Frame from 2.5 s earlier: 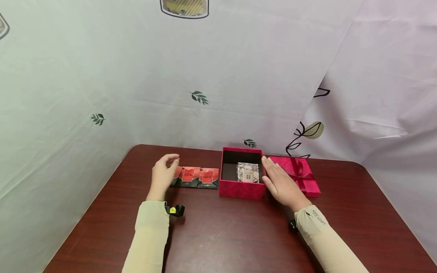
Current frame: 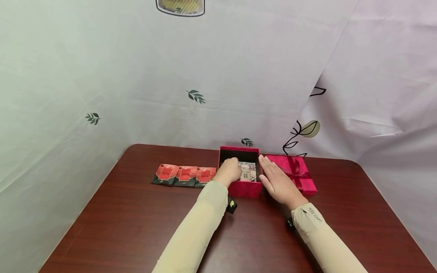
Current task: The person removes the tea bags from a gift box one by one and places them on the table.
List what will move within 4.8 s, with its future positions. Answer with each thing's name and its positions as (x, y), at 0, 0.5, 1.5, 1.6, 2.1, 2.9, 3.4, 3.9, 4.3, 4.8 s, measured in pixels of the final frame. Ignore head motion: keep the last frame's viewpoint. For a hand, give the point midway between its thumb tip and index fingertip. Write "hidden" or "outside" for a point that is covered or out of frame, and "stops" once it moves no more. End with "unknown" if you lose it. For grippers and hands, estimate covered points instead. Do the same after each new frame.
beige-label tea bag: (247, 174) (248, 174) (248, 172) (248, 172) (248, 167) (243, 158) (228, 155) (206, 156) (194, 161) (196, 174)
left hand: (237, 166) (237, 165) (240, 165) (240, 164) (240, 159) (233, 152) (213, 150) (189, 151) (176, 154) (181, 167)

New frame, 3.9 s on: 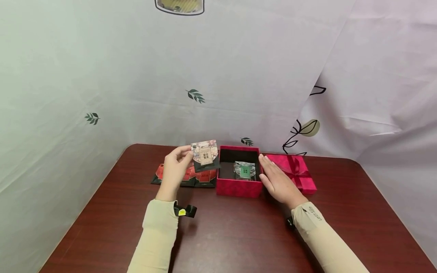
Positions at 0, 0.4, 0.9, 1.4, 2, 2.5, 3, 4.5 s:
beige-label tea bag: (206, 155) (194, 161) (196, 174) (200, 186) (202, 195) (203, 197) (200, 192) (200, 192)
left hand: (189, 150) (176, 153) (181, 166) (186, 178) (189, 189) (189, 191) (188, 181) (235, 162)

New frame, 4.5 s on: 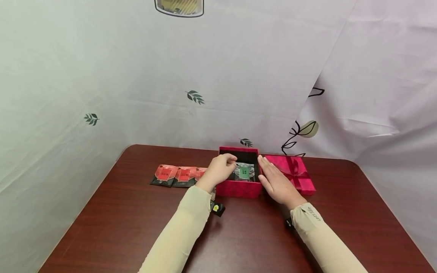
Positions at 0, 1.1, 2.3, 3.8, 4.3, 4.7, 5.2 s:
green-label tea bag: (244, 173) (246, 173) (246, 170) (245, 159) (234, 157) (210, 163) (196, 168)
left hand: (234, 163) (239, 172) (235, 172) (232, 158) (217, 160) (194, 167) (178, 173)

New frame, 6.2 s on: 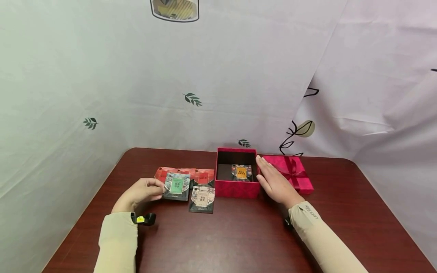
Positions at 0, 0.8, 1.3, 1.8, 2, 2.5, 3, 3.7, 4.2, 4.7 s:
green-label tea bag: (177, 187) (178, 195) (178, 198) (175, 201) stops
left hand: (160, 193) (161, 201) (160, 205) (157, 206) (157, 203) (172, 182) (198, 174) (228, 163) (234, 161) (237, 170)

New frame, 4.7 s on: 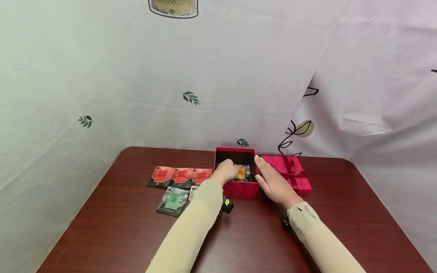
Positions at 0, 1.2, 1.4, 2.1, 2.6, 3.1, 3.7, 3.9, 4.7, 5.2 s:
orange-label tea bag: (242, 174) (242, 173) (242, 173) (242, 171) (241, 169) (243, 166) (244, 161) (243, 159) (229, 158) (210, 163)
left hand: (236, 170) (236, 166) (237, 166) (236, 171) (236, 166) (235, 162) (234, 157) (232, 155) (214, 155) (194, 160)

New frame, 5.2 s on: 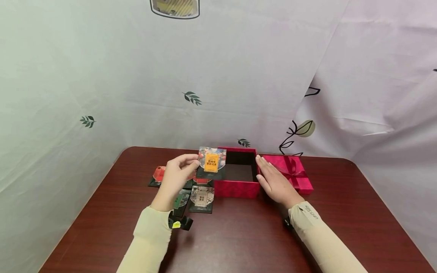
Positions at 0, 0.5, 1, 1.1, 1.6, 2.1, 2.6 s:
orange-label tea bag: (211, 163) (191, 169) (172, 175) (169, 175) (156, 184) (154, 191) hidden
left hand: (196, 160) (175, 165) (155, 170) (152, 171) (140, 181) (138, 187) unknown

